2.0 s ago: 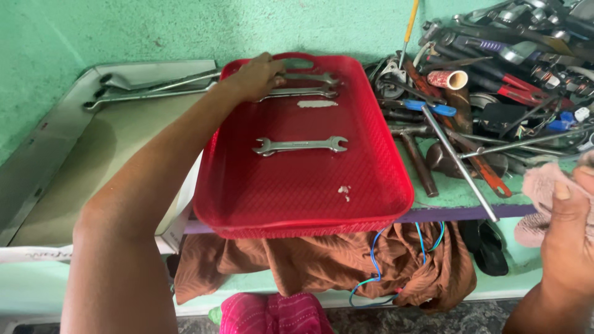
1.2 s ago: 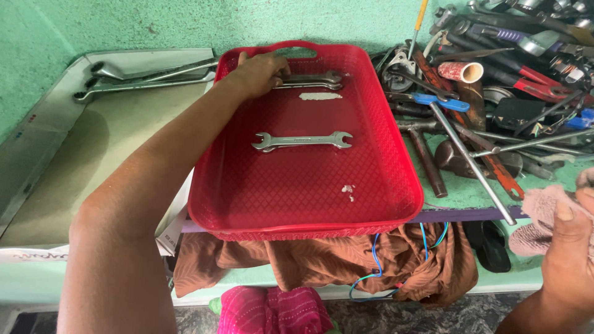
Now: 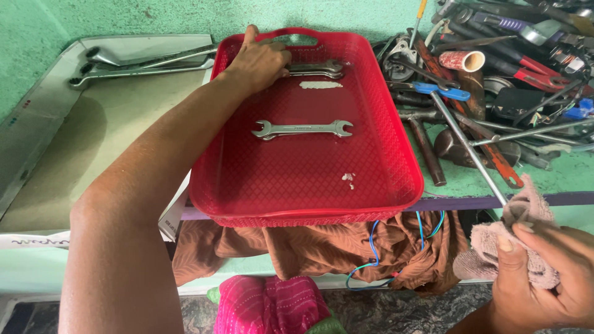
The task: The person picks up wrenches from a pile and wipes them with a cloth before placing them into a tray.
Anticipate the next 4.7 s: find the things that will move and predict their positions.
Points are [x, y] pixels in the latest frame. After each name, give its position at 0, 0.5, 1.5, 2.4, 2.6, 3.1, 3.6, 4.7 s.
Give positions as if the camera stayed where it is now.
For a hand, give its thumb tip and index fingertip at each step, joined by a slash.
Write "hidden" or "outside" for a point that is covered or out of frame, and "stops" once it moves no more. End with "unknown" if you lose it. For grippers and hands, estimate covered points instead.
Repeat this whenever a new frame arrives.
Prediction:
pink cloth: [512, 239] [512, 240] [509, 243] [511, 242] [516, 245] [551, 260] [561, 278] [490, 251]
steel open-ended wrench: [301, 67] [302, 67] [302, 67] [300, 67] [302, 67] [302, 81] stops
left hand: [286, 75]/[281, 67] [286, 75]/[281, 69] [285, 74]/[284, 68] [287, 84]/[281, 64] [290, 84]/[286, 63] [307, 62]/[301, 53] [482, 112]/[492, 93] [425, 124]/[426, 104]
right hand: [528, 242]/[546, 230] [522, 244]/[542, 234] [513, 244]/[533, 235] [508, 242]/[529, 235] [511, 242]/[532, 237] [539, 257]/[563, 252] [550, 269]/[574, 264] [469, 260]/[485, 253]

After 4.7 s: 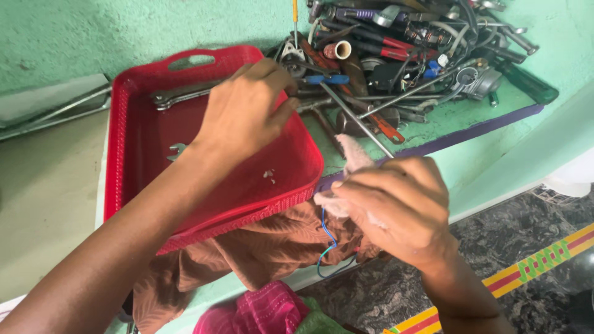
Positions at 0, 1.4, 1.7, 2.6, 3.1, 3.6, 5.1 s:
pink cloth: [351, 181] [266, 119] [265, 82] [250, 95] [251, 101] [250, 101] [259, 105]
left hand: [293, 104]/[288, 89] [296, 179]/[275, 89] [251, 119]/[284, 71] [248, 129]/[267, 104] [248, 133]/[267, 111] [247, 131]/[265, 114] [256, 133]/[275, 112]
right hand: [345, 195]/[343, 182] [280, 71]/[281, 62] [319, 60]/[318, 46] [319, 77]/[319, 72] outside [377, 3]/outside outside

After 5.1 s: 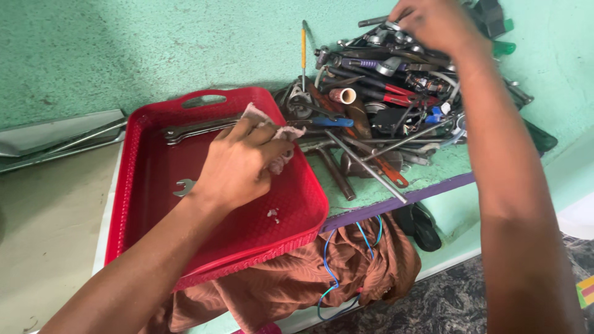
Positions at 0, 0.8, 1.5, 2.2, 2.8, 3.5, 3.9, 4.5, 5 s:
pink cloth: [274, 137] [285, 125] [282, 125] [281, 125] [282, 121] [280, 120] [286, 125] [288, 144] [255, 174]
steel double open-ended wrench: hidden hidden hidden hidden hidden hidden [455, 41] [410, 45] [244, 83]
left hand: [270, 164]/[289, 145] [282, 171]/[303, 153] [280, 166]/[300, 151] [279, 167]/[300, 150] [277, 168]/[301, 149] [276, 172]/[300, 149] [284, 176]/[301, 158] [278, 176]/[295, 141] [259, 110]/[268, 128]
right hand: [403, 25]/[397, 18] [460, 61]/[462, 45] [460, 54]/[477, 44] [450, 54]/[452, 36] [438, 52]/[433, 31] [436, 59]/[443, 53] [479, 36]/[473, 32] [420, 53]/[415, 45] [276, 150]/[260, 142]

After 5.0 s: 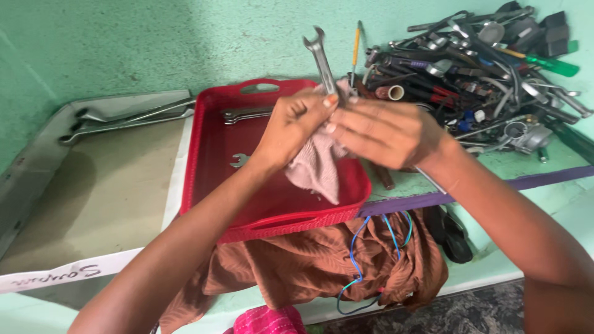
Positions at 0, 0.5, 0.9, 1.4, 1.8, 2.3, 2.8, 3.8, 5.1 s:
pink cloth: [317, 158] [306, 152] [312, 126] [332, 93] [319, 89] [343, 84] [344, 82] [388, 88] [346, 139]
steel double open-ended wrench: [326, 74] [295, 73] [292, 70] [321, 73] [324, 82] [327, 102] [331, 106] [362, 72] [273, 149]
left hand: [333, 101]/[335, 118] [298, 74]/[313, 84] [294, 74]/[307, 79] [309, 95]/[309, 100] [305, 100]/[305, 107] [321, 130]/[315, 116] [322, 131]/[315, 115] [334, 112]/[319, 114] [259, 153]/[256, 139]
right hand: [344, 136]/[333, 126] [328, 180]/[309, 146] [322, 129]/[336, 128] [341, 107]/[325, 99] [329, 112]/[329, 109] [321, 116]/[322, 112] [323, 110]/[329, 107] [380, 78]/[421, 40] [365, 142]/[355, 124]

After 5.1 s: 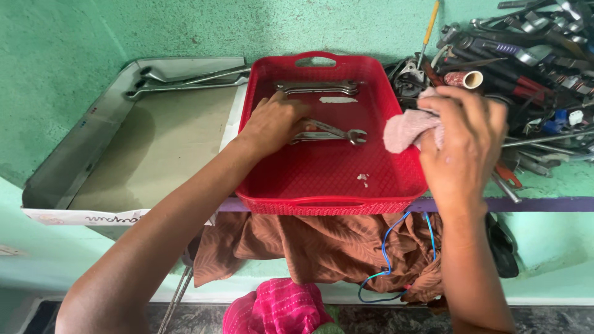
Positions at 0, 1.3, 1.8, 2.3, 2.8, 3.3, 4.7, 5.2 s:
pink cloth: [414, 125] [408, 140] [408, 138] [411, 143] [410, 145] [408, 146] [419, 141] [410, 139]
steel double open-ended wrench: [327, 127] [328, 134] [323, 131] [322, 129] [322, 130] [322, 131] [328, 106] [325, 103]
shiny open-ended wrench: [314, 135] [314, 135] [333, 133] [331, 132] [329, 134] [326, 136] [334, 109] [330, 106]
small open-ended wrench: [314, 139] [314, 139] [336, 134] [337, 135] [331, 138] [328, 140] [343, 104] [335, 101]
left hand: [312, 130]/[310, 115] [329, 142]/[323, 127] [327, 139]/[323, 127] [323, 140]/[318, 120] [318, 126]/[317, 124] [326, 143]/[316, 125] [328, 108]/[329, 103] [326, 106]/[327, 101]
right hand: [435, 131]/[428, 110] [426, 136]/[414, 147] [396, 136]/[413, 144] [400, 136]/[412, 141] [401, 136]/[412, 139] [403, 135]/[412, 136] [412, 137]/[418, 135] [407, 133]/[414, 132]

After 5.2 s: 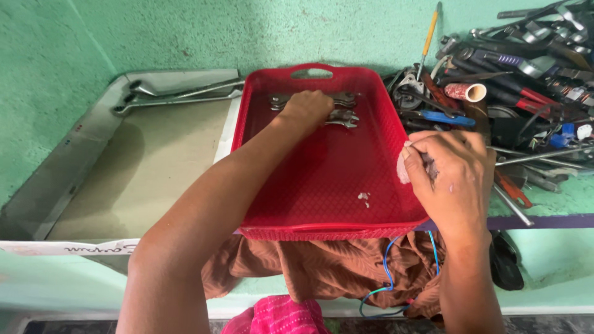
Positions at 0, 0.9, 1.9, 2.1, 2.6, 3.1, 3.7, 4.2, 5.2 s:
pink cloth: [410, 164] [406, 154] [442, 136] stops
steel double open-ended wrench: [320, 114] [317, 99] [300, 86] [299, 86] [299, 80] stops
shiny open-ended wrench: [325, 118] [333, 114] [329, 121] [320, 118] [318, 116] [313, 121] [316, 115] [323, 98] [317, 112]
small open-ended wrench: [328, 122] [307, 136] stops
left hand: [321, 117]/[322, 112] [320, 103]/[327, 92] [302, 95]/[309, 84] [301, 94]/[309, 82] [301, 84]/[306, 85] [304, 83]/[309, 83] [303, 80]/[307, 83] [298, 80]/[309, 74] [297, 85]/[303, 84]
right hand: [406, 151]/[413, 150] [416, 137]/[421, 134] [354, 140]/[355, 129] [332, 128]/[338, 122] [334, 121]/[336, 119] [324, 123]/[330, 121] [326, 125]/[327, 116] [337, 110]/[342, 100] [335, 112]/[332, 105]

